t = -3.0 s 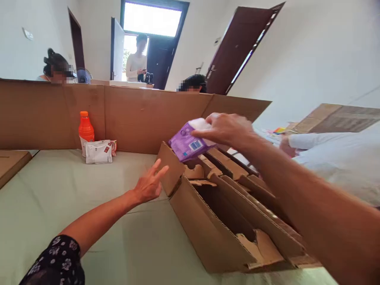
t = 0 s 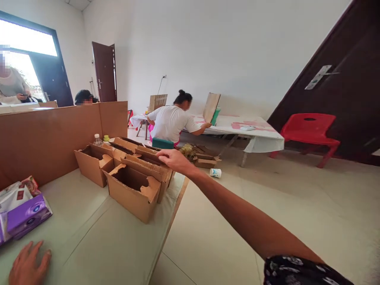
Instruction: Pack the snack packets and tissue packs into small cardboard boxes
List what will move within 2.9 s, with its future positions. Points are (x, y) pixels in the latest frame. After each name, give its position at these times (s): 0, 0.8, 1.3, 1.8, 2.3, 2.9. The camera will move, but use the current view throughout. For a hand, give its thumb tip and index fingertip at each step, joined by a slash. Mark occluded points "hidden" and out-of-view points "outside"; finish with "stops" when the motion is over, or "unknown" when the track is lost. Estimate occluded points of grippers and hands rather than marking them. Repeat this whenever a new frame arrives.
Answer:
purple tissue pack: (2, 230) (2, 230) (2, 230) (2, 230) (2, 230) outside
red and white nut pouch: hidden (144, 164) (142, 167) (149, 164) (118, 171) (54, 278)
small cardboard box: (133, 191) (136, 191) (141, 195) (136, 196) (140, 199) (140, 199)
left hand: (47, 249)/(44, 243) (142, 184)/(148, 181) (145, 186)/(148, 184) (149, 187)/(147, 182) (106, 240)/(106, 226) outside
right hand: (158, 160)/(151, 162) (148, 172)/(147, 169) (143, 176)/(144, 173) (152, 160)/(150, 159) (125, 164)/(123, 165) (65, 250)/(63, 252)

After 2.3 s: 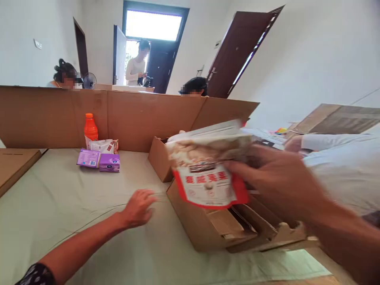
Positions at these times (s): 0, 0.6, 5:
purple tissue pack: (88, 158) (91, 160) (58, 160)
red and white nut pouch: (209, 166) (122, 200) (93, 160)
left hand: (153, 210)/(157, 201) (90, 171)/(93, 155) (139, 187)/(137, 182)
right hand: (226, 164)/(223, 164) (128, 190)/(126, 190) (221, 125)/(219, 129)

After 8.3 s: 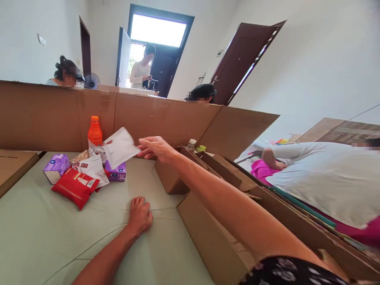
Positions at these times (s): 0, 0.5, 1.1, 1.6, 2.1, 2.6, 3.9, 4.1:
white snack packet: (121, 147) (116, 162) (116, 162) (116, 162) (116, 162) (116, 162) hidden hidden
small cardboard box: (287, 231) (287, 231) (287, 231) (287, 231) (287, 231) (287, 231) (287, 231) (287, 243)
left hand: (154, 212)/(150, 205) (148, 202)/(149, 198) (150, 199)/(147, 193) (150, 198)/(146, 194) (146, 202)/(147, 199) (146, 202)/(148, 199) (296, 218)/(319, 218) (343, 239)/(355, 235)
right hand: (142, 143)/(141, 147) (292, 179)/(289, 180) (369, 231)/(340, 215) (315, 217)/(311, 211) (284, 217)/(286, 217) (301, 222)/(304, 222) (313, 221)/(319, 219) (322, 223)/(327, 224)

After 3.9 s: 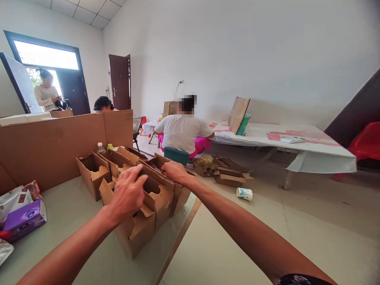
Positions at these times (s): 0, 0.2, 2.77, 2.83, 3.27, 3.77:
small cardboard box: (154, 198) (154, 198) (148, 190) stops
left hand: (136, 185)/(144, 178) (163, 180)/(165, 175) (66, 233)/(65, 247) (72, 225)/(72, 235) (78, 226)/(79, 229) (79, 228)/(81, 230)
right hand: (159, 175)/(162, 172) (161, 174)/(164, 173) (141, 148)/(140, 150) (137, 149)/(138, 149) (127, 157)/(129, 155) (129, 161)/(131, 158)

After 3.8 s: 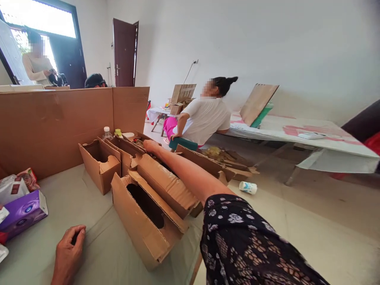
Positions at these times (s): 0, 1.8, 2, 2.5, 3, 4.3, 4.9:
small cardboard box: (145, 220) (145, 220) (145, 220) (145, 220) (142, 216) outside outside
left hand: (85, 230)/(86, 230) (75, 276)/(73, 270) outside outside outside unknown
right hand: (139, 149)/(142, 146) (16, 185)/(13, 183) outside (81, 197)/(83, 194) (142, 241)/(135, 225) outside outside

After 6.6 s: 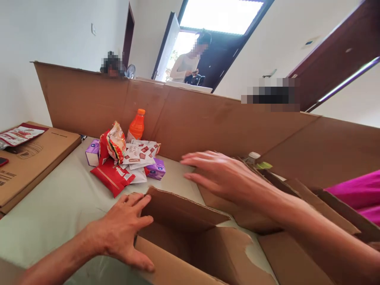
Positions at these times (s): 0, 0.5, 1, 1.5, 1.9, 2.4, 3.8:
colorful snack bag: (116, 142) (115, 147) (291, 130) (193, 222) (173, 225) (181, 227) (207, 232)
small cardboard box: (187, 241) (163, 218) (191, 241) (193, 248) (198, 246) (194, 238) (209, 241)
left hand: (155, 279)/(151, 223) (157, 263)/(153, 217) (158, 250)/(155, 211) (158, 247)/(151, 200) (160, 240)/(158, 199) (154, 219)/(145, 199) (162, 233)/(176, 223)
right hand: (185, 173)/(178, 166) (119, 136)/(117, 135) (293, 152)/(281, 164) (205, 209)/(213, 218) (182, 226)/(180, 227) (211, 239)/(206, 240) (265, 252)/(249, 215)

